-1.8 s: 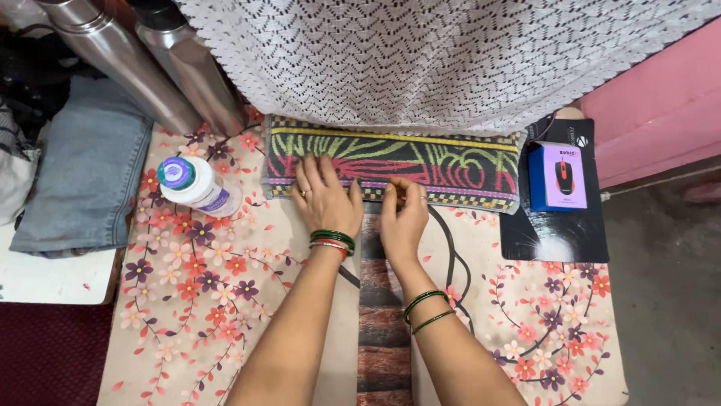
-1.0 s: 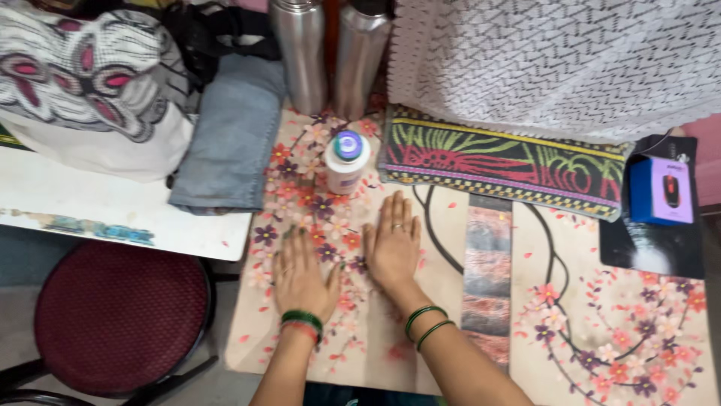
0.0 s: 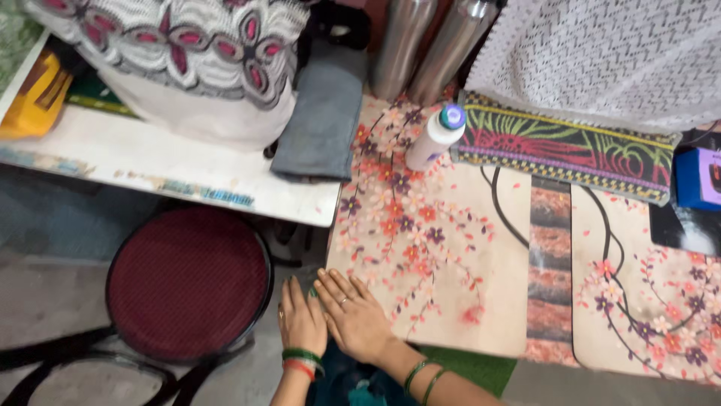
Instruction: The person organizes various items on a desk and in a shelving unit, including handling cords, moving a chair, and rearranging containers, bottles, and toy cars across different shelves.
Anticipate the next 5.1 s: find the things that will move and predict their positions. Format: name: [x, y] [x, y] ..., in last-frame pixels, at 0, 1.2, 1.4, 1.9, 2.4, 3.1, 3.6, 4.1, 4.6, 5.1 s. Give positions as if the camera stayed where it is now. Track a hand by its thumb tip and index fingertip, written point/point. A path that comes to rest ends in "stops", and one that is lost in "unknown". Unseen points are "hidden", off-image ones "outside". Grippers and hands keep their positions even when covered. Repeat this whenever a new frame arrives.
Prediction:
black chair with maroon seat: [188, 288] [188, 288] [188, 288] [188, 288] [188, 288] [191, 304] [256, 384] [411, 395] [446, 368] [469, 386]
left hand: [312, 294]/[294, 278] [361, 343]/[370, 298] [351, 330]/[357, 288] [261, 357]/[257, 310] outside outside outside outside outside outside
right hand: [325, 316]/[319, 282] [371, 350]/[370, 329] [358, 339]/[356, 320] [266, 356]/[263, 342] outside outside outside outside outside outside

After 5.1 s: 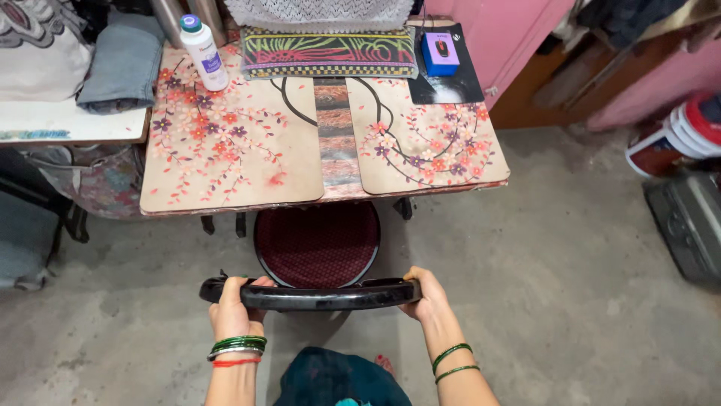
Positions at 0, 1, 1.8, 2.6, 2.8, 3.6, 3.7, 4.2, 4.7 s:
black chair with maroon seat: [317, 257] [349, 240] [355, 245] [316, 247] [316, 247] hidden hidden hidden hidden
steel flask with steel cap: [168, 20] [168, 20] [168, 20] [168, 20] [168, 20] [168, 20] [168, 20] outside outside
steel bottle with black cap: [206, 14] [206, 14] [206, 14] [206, 14] [206, 14] [206, 14] [206, 14] outside outside
left hand: [240, 278]/[249, 281] [295, 243]/[298, 247] [314, 236]/[301, 230] [308, 227]/[284, 199] [282, 203]/[258, 182] [170, 47]/[152, 37] [163, 21]/outside [175, 7]/outside [164, 11]/outside
right hand: [407, 275]/[412, 278] [437, 230]/[439, 233] [382, 236]/[390, 234] [333, 215]/[350, 209] [300, 185]/[317, 176] [245, 60]/[249, 58] [242, 34]/[246, 34] [192, 23]/[215, 8] [192, 28]/[206, 22]

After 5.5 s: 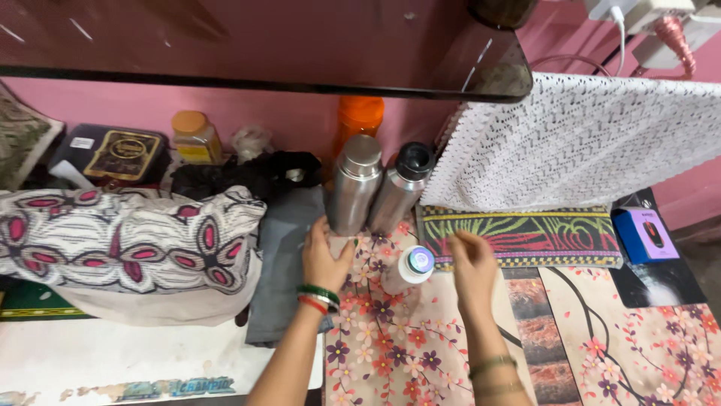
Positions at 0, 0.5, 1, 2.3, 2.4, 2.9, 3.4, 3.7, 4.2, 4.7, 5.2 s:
black strap mount: [287, 173] [283, 172] [277, 167] [347, 357] [348, 352] [312, 298] [214, 198] [194, 166] [190, 191] [173, 196] [170, 198]
left hand: [352, 243]/[323, 218] [312, 288]/[300, 270] [278, 296]/[268, 282] [344, 397]/[348, 361] [351, 396]/[350, 364] [259, 384]/[259, 320] [104, 237]/[61, 147] [118, 183]/[101, 104] [123, 189]/[143, 182] [112, 191]/[123, 193] [111, 202]/[122, 197]
right hand: [453, 239]/[458, 232] [256, 181]/[284, 169] [255, 178]/[274, 168] outside/[360, 393] [404, 375]/[364, 365] [319, 315]/[287, 299] [137, 197]/[136, 187] [114, 136]/[114, 131] [144, 171]/[175, 155] [130, 217]/[150, 166] [125, 206]/[126, 200]

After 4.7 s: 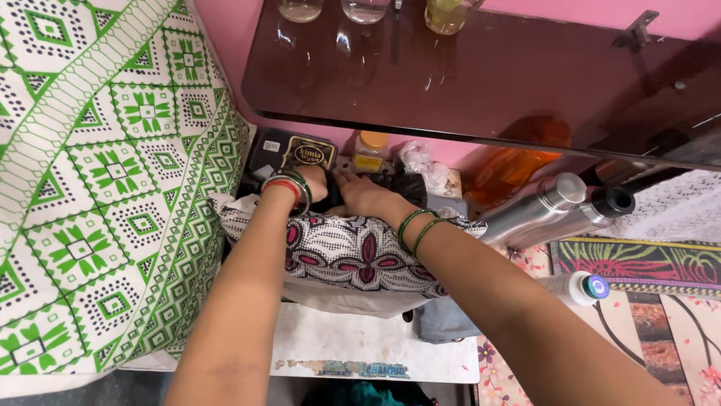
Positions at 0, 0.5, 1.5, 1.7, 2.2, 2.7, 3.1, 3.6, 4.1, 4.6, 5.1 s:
white powder bottle with teal cap: [572, 289] [572, 289] [572, 289] [572, 289] [575, 286] [591, 315] outside outside outside outside hidden
left hand: [315, 193]/[315, 193] [313, 202]/[311, 196] [473, 275]/[465, 235] [552, 322]/[542, 278] [577, 310]/[555, 258] [604, 334]/[587, 298] outside outside outside unknown
right hand: [328, 217]/[335, 170] [332, 209]/[323, 201] [512, 278]/[496, 258] [601, 331]/[584, 311] [574, 317]/[590, 291] [580, 347]/[601, 314] outside outside outside outside unknown

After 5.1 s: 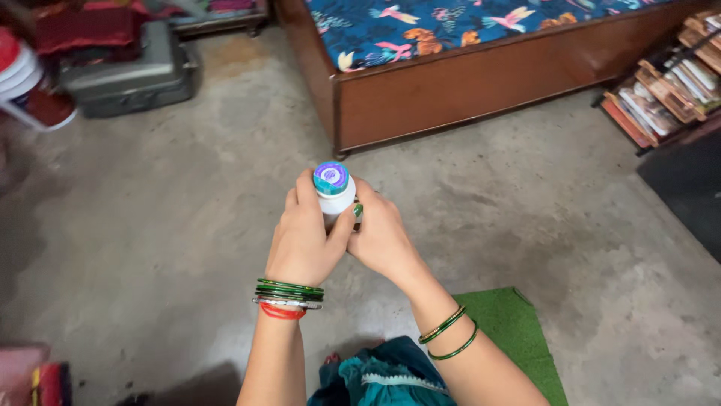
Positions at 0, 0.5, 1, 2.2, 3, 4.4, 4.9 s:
white powder bottle with teal cap: [335, 195] [464, 46] outside outside outside outside outside
left hand: [352, 211]/[308, 167] [473, 61]/[446, 23] outside outside outside outside outside
right hand: [335, 222]/[345, 178] [455, 70]/[462, 39] [552, 0]/outside outside outside outside outside

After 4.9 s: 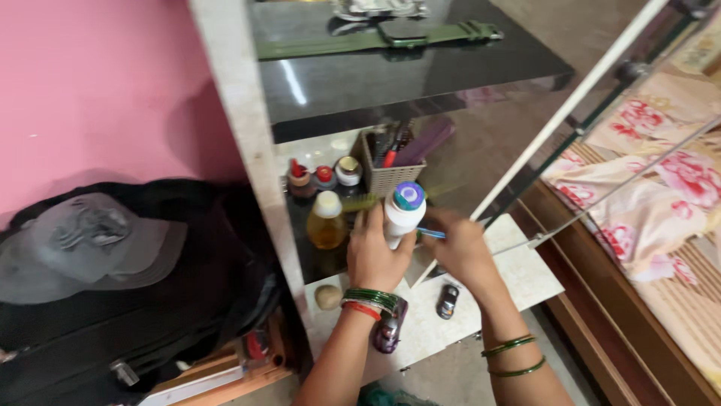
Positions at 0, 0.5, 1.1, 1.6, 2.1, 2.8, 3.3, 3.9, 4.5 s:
white powder bottle with teal cap: [403, 215] [465, 181] [477, 193] [510, 216] [573, 213] [570, 167] [556, 154] [542, 147] [535, 140]
mirrored cabinet door: [603, 147] [638, 129] [643, 149] outside outside stops
left hand: [411, 231]/[385, 201] [478, 198]/[454, 168] [488, 214]/[462, 192] [519, 238]/[495, 212] [581, 233]/[566, 201] [522, 184]/[519, 191] [506, 174]/[508, 175] [500, 169]/[499, 170] [503, 169]/[501, 169]
right hand: [421, 237]/[425, 213] [569, 130]/[609, 120] [599, 140]/[640, 171] outside [554, 276]/[581, 223] [552, 186]/[573, 171] [539, 176]/[560, 158] [524, 169]/[552, 154] [520, 166]/[543, 153]

